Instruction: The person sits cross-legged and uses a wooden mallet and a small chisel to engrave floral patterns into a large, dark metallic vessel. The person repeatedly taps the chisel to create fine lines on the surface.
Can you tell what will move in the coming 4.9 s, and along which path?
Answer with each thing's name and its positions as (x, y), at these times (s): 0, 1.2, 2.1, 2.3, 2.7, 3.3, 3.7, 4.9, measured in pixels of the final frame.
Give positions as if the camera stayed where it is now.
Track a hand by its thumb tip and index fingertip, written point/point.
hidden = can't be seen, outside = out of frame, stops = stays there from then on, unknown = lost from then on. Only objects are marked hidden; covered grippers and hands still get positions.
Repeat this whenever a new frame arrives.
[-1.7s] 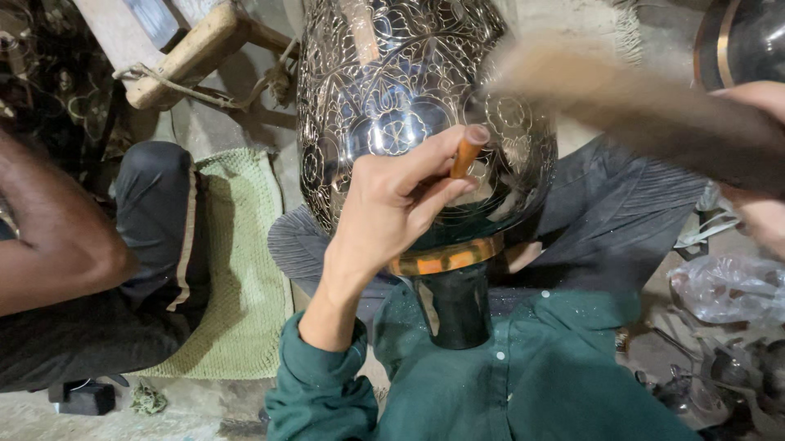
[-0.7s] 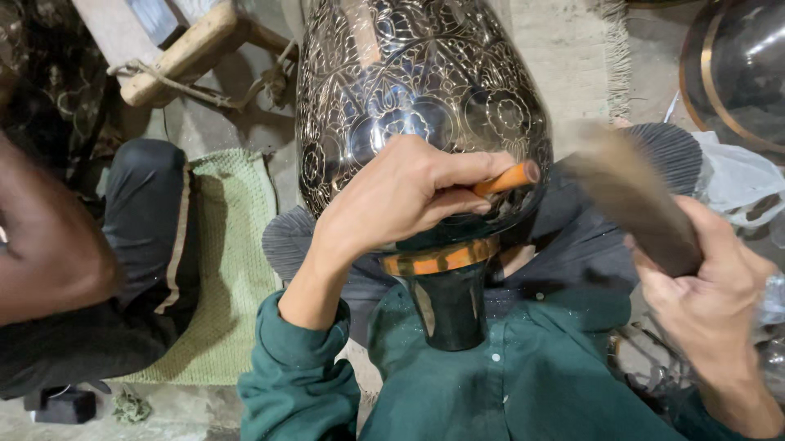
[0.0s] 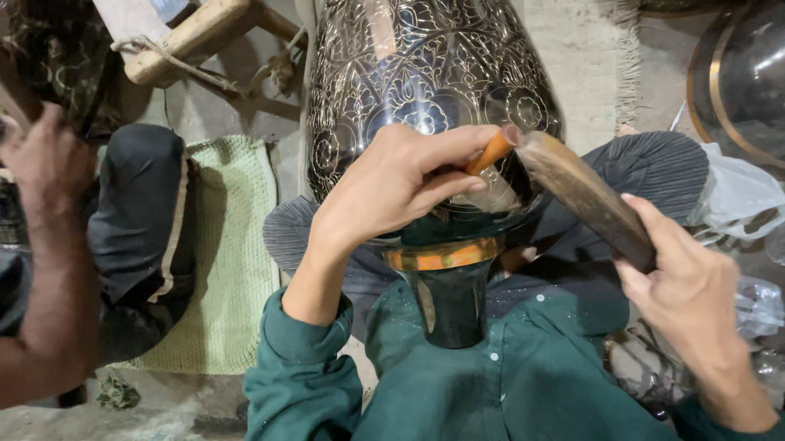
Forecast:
orange-handled chisel: (489, 154) (404, 188) (456, 163) (487, 165) (511, 193) (501, 154) (503, 157) (497, 163)
wooden mallet stick: (592, 202) (561, 134) (625, 139) (650, 172) (638, 235) (700, 177) (623, 207) (689, 125)
left hand: (481, 180)/(505, 129) (433, 190)/(396, 164) (463, 178)/(464, 147) (480, 193)/(496, 145) (492, 214)/(526, 181) (495, 186)/(520, 126) (497, 190)/(524, 133) (492, 186)/(508, 144)
right hand: (626, 257)/(635, 198) (678, 120)/(632, 75) (698, 165)/(698, 118) (700, 212)/(712, 168) (641, 264)/(676, 236) (628, 244)/(673, 205) (645, 263)/(671, 212) (688, 196)/(702, 144)

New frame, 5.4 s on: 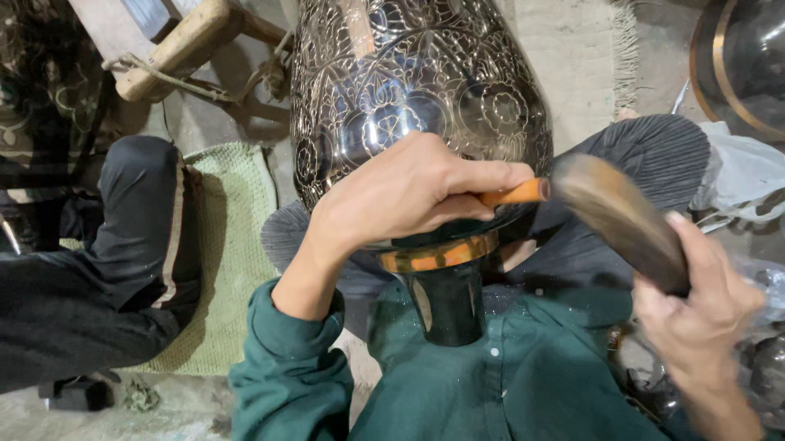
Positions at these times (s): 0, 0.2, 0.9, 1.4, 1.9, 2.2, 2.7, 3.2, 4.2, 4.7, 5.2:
orange-handled chisel: (512, 194) (517, 204) (523, 206) (513, 183) (449, 170) (419, 185) (415, 167) (419, 175) (432, 194) (495, 179) (508, 167)
wooden mallet stick: (628, 224) (609, 236) (662, 243) (659, 213) (611, 154) (588, 144) (579, 136) (584, 60) (583, 168) (653, 199) (603, 212)
left hand: (489, 214)/(533, 177) (490, 221)/(535, 184) (494, 224)/(543, 193) (490, 205)/(526, 168) (445, 187)/(450, 142) (432, 189)/(420, 167) (435, 182)/(407, 142) (434, 181)/(414, 149) (447, 190)/(435, 179) (486, 208)/(515, 148) (497, 200)/(526, 148)
right hand: (635, 263)/(672, 221) (608, 264)/(649, 237) (609, 262)/(654, 241) (645, 242)/(692, 208) (694, 187)/(697, 153) (690, 175)/(676, 130) (698, 181)/(638, 106) (696, 155)/(661, 75) (688, 182)/(686, 109) (691, 241)/(725, 192) (615, 263)/(642, 219)

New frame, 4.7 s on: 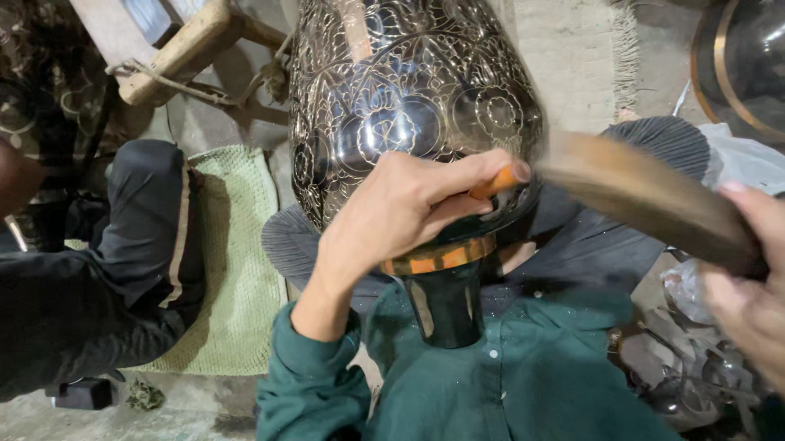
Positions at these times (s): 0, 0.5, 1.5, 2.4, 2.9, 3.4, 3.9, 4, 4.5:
orange-handled chisel: (495, 183) (508, 171) (440, 184) (425, 194) (417, 199) (389, 201) (363, 203) (337, 181) (406, 139)
wooden mallet stick: (656, 202) (606, 215) (625, 145) (531, 168) (569, 134) (509, 202) (562, 159) (576, 137) (575, 125)
left hand: (487, 211)/(516, 152) (497, 203)/(527, 152) (452, 188)/(446, 172) (426, 201)/(410, 188) (444, 196)/(413, 187) (439, 209)/(420, 207) (394, 196)/(369, 192) (377, 180)/(345, 171) (425, 160)/(404, 105)
right hand: (695, 246)/(729, 197) (617, 267)/(645, 222) (708, 204)/(702, 139) (709, 162)/(662, 114) (712, 158)/(643, 99) (682, 176)/(648, 129) (701, 174)/(647, 112) (674, 172)/(641, 99) (678, 166)/(631, 94)

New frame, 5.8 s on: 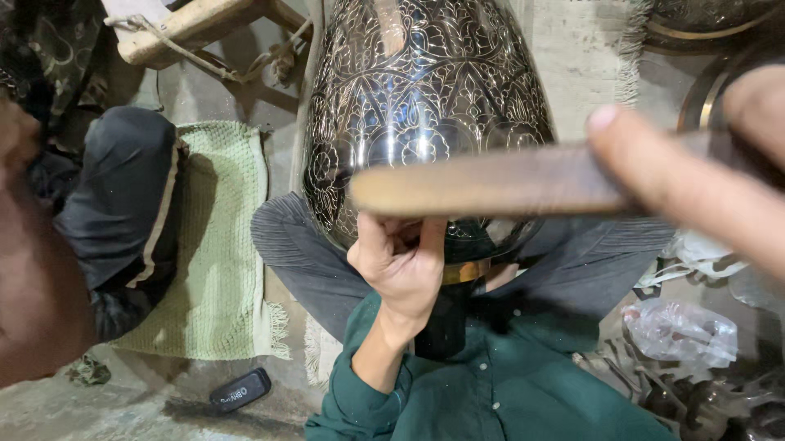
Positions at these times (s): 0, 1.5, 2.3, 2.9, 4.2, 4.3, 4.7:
orange-handled chisel: (411, 220) (505, 163) (464, 135) (475, 141) (455, 189) (462, 174) (440, 199)
wooden mallet stick: (540, 181) (725, 124) (637, 149) (718, 67) (600, 159) (600, 142) (603, 175)
left hand: (435, 205)/(410, 197) (500, 194)/(519, 142) (476, 164)/(469, 95) (480, 172)/(477, 105) (463, 189)/(453, 174) (470, 187)/(466, 161) (471, 192)/(450, 169)
right hand: (652, 180)/(597, 125) (708, 214)/(727, 160) (684, 216)/(678, 137) (717, 179)/(710, 99) (694, 175)/(680, 118) (705, 182)/(693, 127) (700, 186)/(692, 130)

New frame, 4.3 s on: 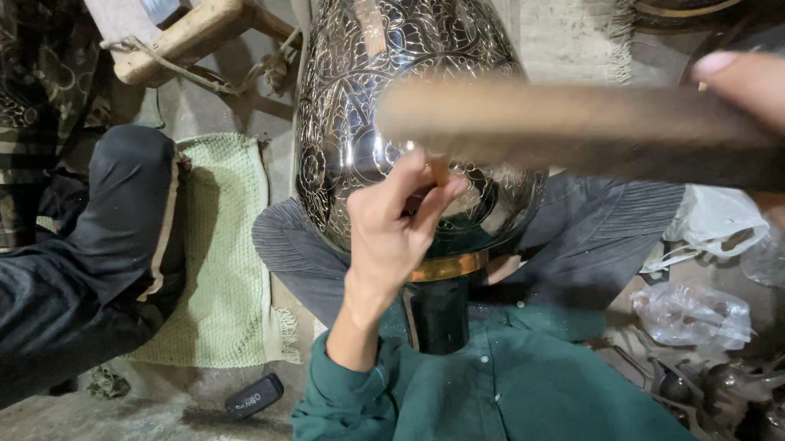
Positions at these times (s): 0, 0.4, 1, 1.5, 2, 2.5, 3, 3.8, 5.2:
orange-handled chisel: (439, 172) (420, 197) (479, 165) (552, 204) (551, 213) (552, 254) (561, 232) (560, 227) hidden
wooden mallet stick: (577, 129) (585, 160) (644, 129) (645, 243) (636, 250) (665, 343) (579, 264) (661, 289) (608, 176)
left hand: (449, 183)/(441, 157) (451, 189)/(427, 167) (486, 191)/(484, 150) (532, 224)/(573, 192) (527, 238)/(563, 210) (514, 261)/(543, 263) (532, 249)/(568, 238) (530, 242)/(573, 226) (468, 202)/(464, 192)
right hand: (684, 161)/(666, 107) (677, 166)/(664, 110) (698, 197)/(692, 140) (648, 276)/(699, 243) (618, 284)/(663, 252) (586, 301)/(606, 295) (567, 301)/(598, 272) (602, 292)/(643, 276) (731, 176)/(678, 119)

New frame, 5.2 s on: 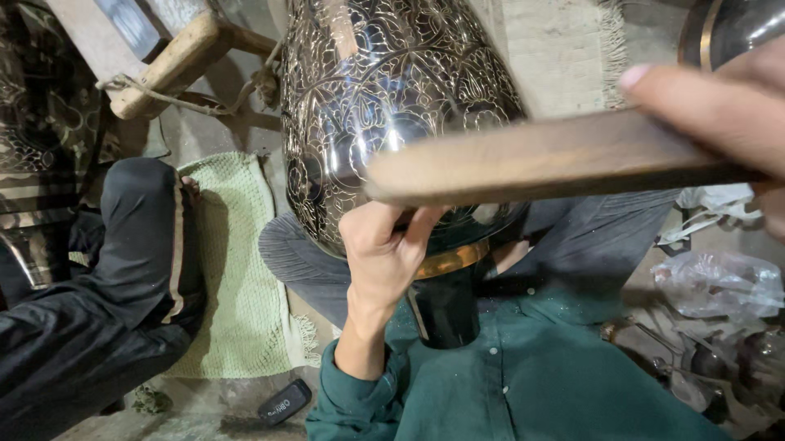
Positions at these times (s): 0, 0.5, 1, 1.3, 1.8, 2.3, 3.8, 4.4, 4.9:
orange-handled chisel: hidden hidden hidden hidden hidden (392, 222) (285, 163) (247, 237) (275, 231)
wooden mallet stick: (552, 159) (538, 154) (539, 168) (540, 166) (542, 210) (566, 190) (552, 279) (557, 269) (607, 246)
left hand: (437, 198)/(429, 189) (442, 206)/(429, 202) (439, 211)/(423, 220) (440, 217)/(417, 232) (438, 233)/(428, 229) (401, 215)/(391, 209) (305, 170)/(315, 167) (263, 233)/(261, 230) (308, 234)/(283, 208)
right hand: (700, 137)/(630, 86) (703, 175)/(631, 93) (702, 178)/(635, 111) (694, 192)/(625, 140) (689, 215)/(636, 147) (671, 223)/(654, 139) (541, 108)/(534, 94) (533, 268)/(569, 220) (599, 250)/(622, 212)

